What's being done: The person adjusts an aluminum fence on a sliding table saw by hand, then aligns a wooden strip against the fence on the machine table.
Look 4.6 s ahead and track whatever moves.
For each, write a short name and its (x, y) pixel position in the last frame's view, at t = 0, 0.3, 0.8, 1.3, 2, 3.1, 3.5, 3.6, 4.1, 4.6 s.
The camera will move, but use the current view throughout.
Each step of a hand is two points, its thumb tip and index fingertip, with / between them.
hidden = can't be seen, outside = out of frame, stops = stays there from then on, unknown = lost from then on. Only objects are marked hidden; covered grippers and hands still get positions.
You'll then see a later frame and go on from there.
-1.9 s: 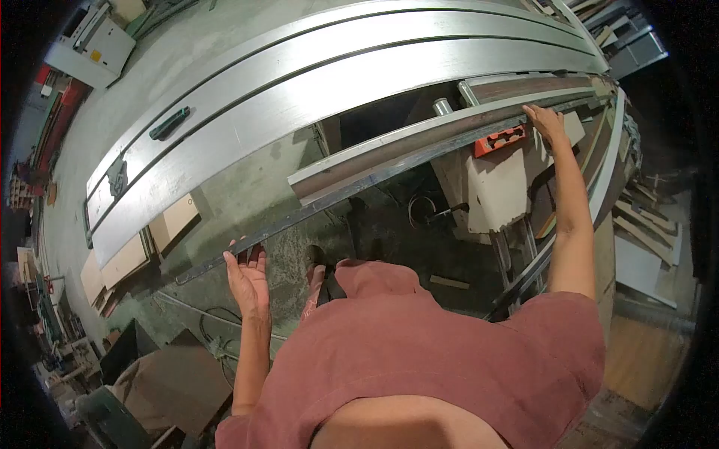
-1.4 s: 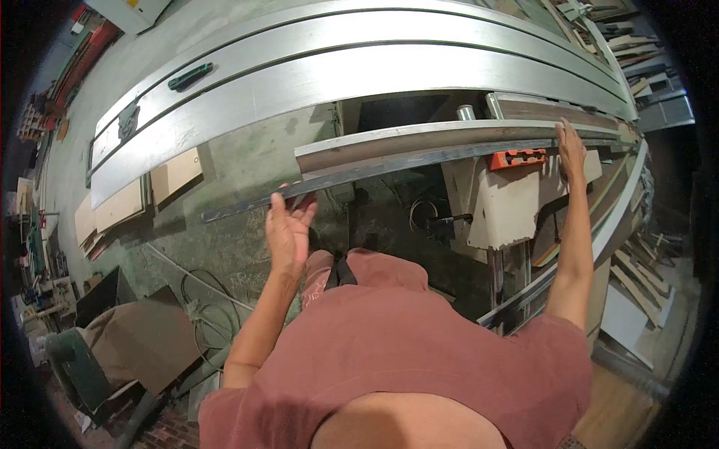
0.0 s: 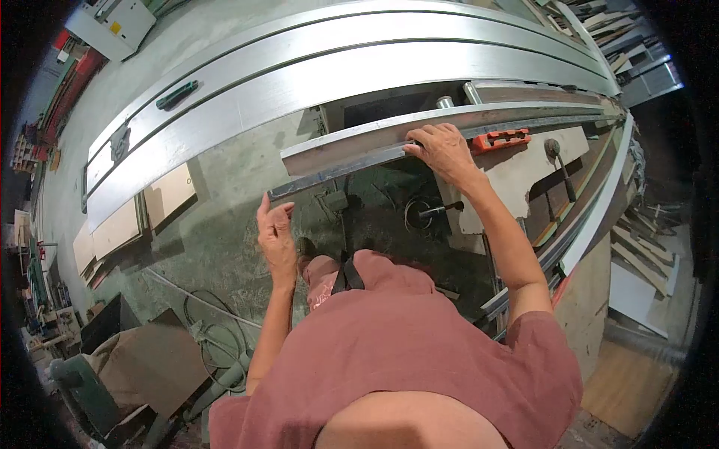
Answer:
dark gray strip: (477, 131) (508, 129) (541, 119) (542, 75) (589, 89) (609, 122) (652, 159) (650, 178) (638, 185) (638, 185)
brown wooden strip with green edge: (584, 185) (584, 185) (584, 185) (584, 185) (584, 185) (584, 185) (584, 185) (584, 185) (586, 183) (604, 176)
left hand: (279, 210)/(276, 198) (323, 202)/(313, 187) (393, 173)/(391, 164) (436, 137)/(437, 140) (497, 107)/(491, 118) (561, 109)/(544, 114) (555, 89)/(549, 102) (538, 86)/(532, 103) (490, 89)/(486, 109) (501, 124)/(501, 125)
right hand: (408, 148)/(414, 138) (438, 140)/(443, 131) (473, 169)/(476, 163) (480, 195)/(481, 191) (554, 141)/(556, 138) (548, 127)/(551, 127) (597, 200)/(597, 197) (592, 230)/(593, 225) (556, 243)/(561, 247) (580, 230)/(577, 237)

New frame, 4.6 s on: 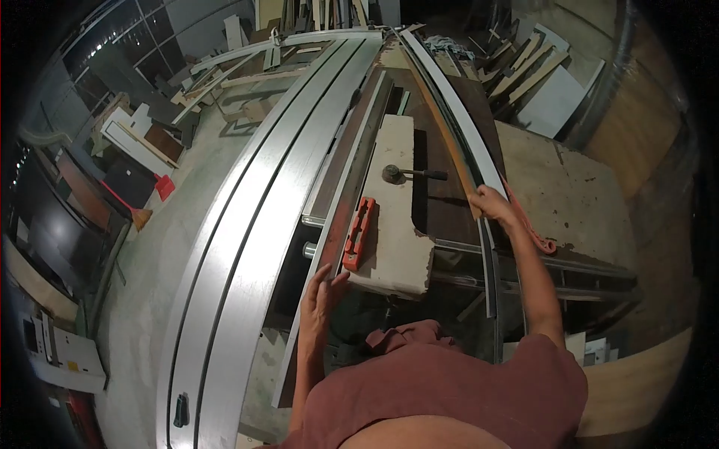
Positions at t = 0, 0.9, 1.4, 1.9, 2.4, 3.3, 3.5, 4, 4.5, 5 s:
brown wooden strip with green edge: (439, 118) (272, 189) (291, 261) (284, 370) (296, 425) (303, 417) (304, 411) (297, 385) (302, 368) (304, 348)
left hand: (325, 280)/(332, 264) (184, 303)/(183, 276) (181, 433)/(180, 409) outside unknown
right hand: (469, 197)/(474, 199) (393, 175)/(378, 179) (355, 145)/(338, 159) (296, 348)/(288, 351) outside (288, 440)/(288, 429) (297, 432)/(297, 418) (294, 398)/(298, 383) (300, 350)/(314, 336) (309, 306)/(322, 295)

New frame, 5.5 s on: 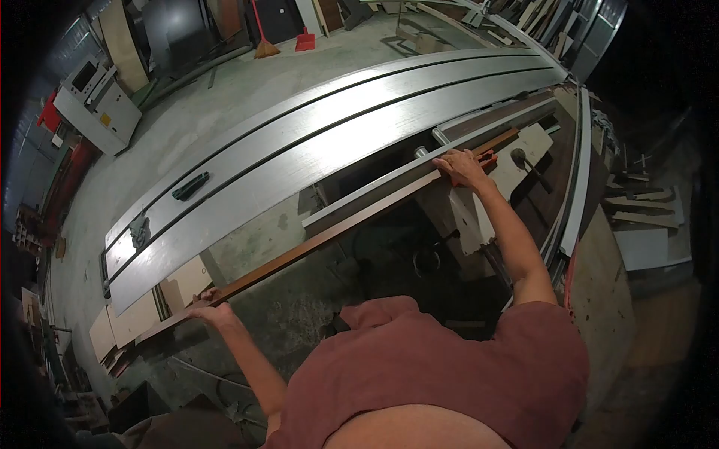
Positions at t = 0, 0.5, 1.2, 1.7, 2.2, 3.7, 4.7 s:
brown wooden strip with green edge: (365, 213) (378, 206) (390, 200) (397, 196) (402, 192) (407, 188) (355, 217)
left hand: (187, 316)/(194, 293) (191, 312)/(200, 289) (198, 308)/(207, 285) (210, 302)/(218, 277) (224, 297)/(233, 272) (237, 287)/(247, 263) (161, 350)/(169, 330)
right hand: (436, 161)/(441, 165) (443, 157)/(448, 164) (447, 156)/(449, 157) (459, 151)/(463, 152) (469, 142)/(476, 150) (445, 151)/(445, 146) (372, 216)/(373, 201)

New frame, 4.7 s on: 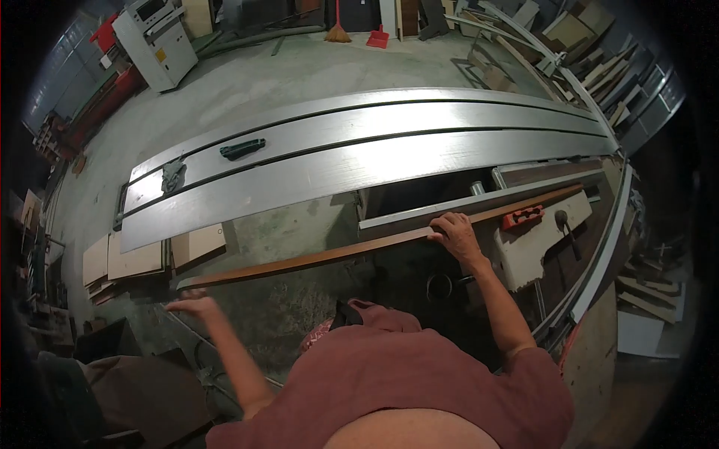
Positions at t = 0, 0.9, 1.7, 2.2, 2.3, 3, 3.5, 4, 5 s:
brown wooden strip with green edge: (413, 235) (414, 234) (410, 236) (409, 234) (411, 235) (428, 231) (449, 223) (480, 214) (502, 211)
left hand: (166, 307)/(180, 288) (115, 266)/(126, 258) (150, 273)/(158, 263) (159, 286)/(177, 271) (164, 284)/(179, 272) (195, 273)/(206, 266) (206, 268)/(220, 260) (239, 260)/(256, 253) (299, 252)/(320, 246)
right hand: (430, 238)/(435, 224) (429, 237)/(434, 224) (429, 239)/(433, 226) (429, 238)/(434, 224) (430, 239)/(435, 224) (460, 214)/(463, 216) (472, 205)/(479, 213) (504, 196)/(507, 204) (536, 188)/(536, 197)

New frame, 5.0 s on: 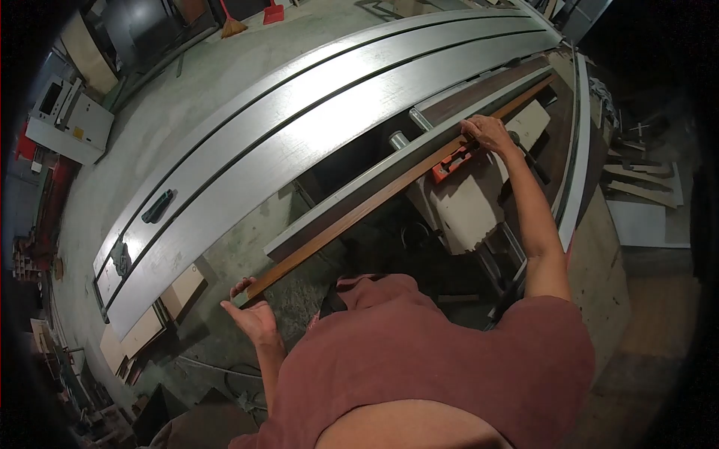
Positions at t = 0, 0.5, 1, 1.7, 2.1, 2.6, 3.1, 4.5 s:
brown wooden strip with green edge: (416, 174) (430, 161) (449, 151) (463, 140) (473, 132) (481, 126) (502, 110) (513, 103)
left hand: (221, 303)/(235, 290) (237, 291)/(252, 278) (257, 277)/(275, 262) (293, 249)/(314, 230) (317, 231)/(335, 215) (340, 213)/(361, 198) (371, 190)/(390, 180) (428, 194)/(403, 178)
right hand: (462, 121)/(468, 130) (477, 112)/(481, 123) (491, 106)/(492, 116) (504, 99)/(504, 108) (510, 94)/(510, 102) (516, 91)/(517, 97) (448, 147)/(444, 139) (467, 133)/(466, 132)

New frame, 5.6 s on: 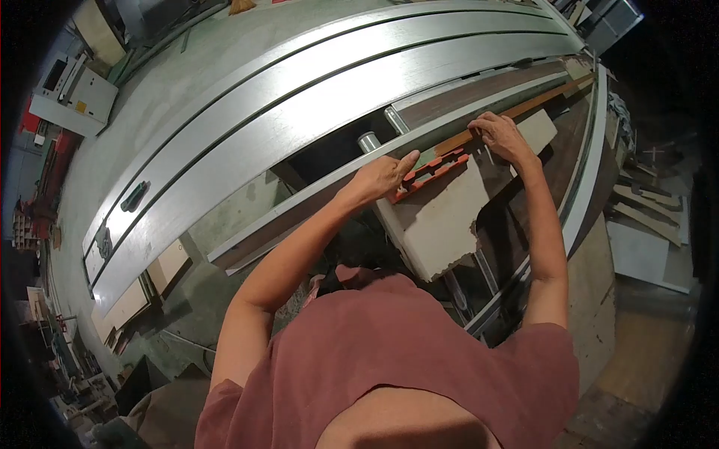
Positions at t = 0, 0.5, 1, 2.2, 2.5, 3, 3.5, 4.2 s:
brown wooden strip with green edge: (528, 106) (548, 99) (567, 102) (599, 190) (598, 212) (590, 214) stops
white strip: (593, 157) (593, 157) (593, 157) (593, 157) (593, 157) (601, 207) (581, 199) (583, 183)
left hand: (418, 153)/(399, 188) (469, 129)/(440, 154) (495, 123)/(474, 141) (368, 224)/(374, 223) (399, 241)/(407, 240) (403, 243)/(410, 246) (401, 231)/(407, 237) (408, 243)/(414, 250)
right hand: (484, 134)/(474, 126) (509, 127)/(499, 115) (530, 133)/(521, 119) (560, 222)/(578, 219) (537, 249)/(560, 246) (543, 273)/(561, 277) (531, 257)/(549, 252) (531, 292)/(544, 296)

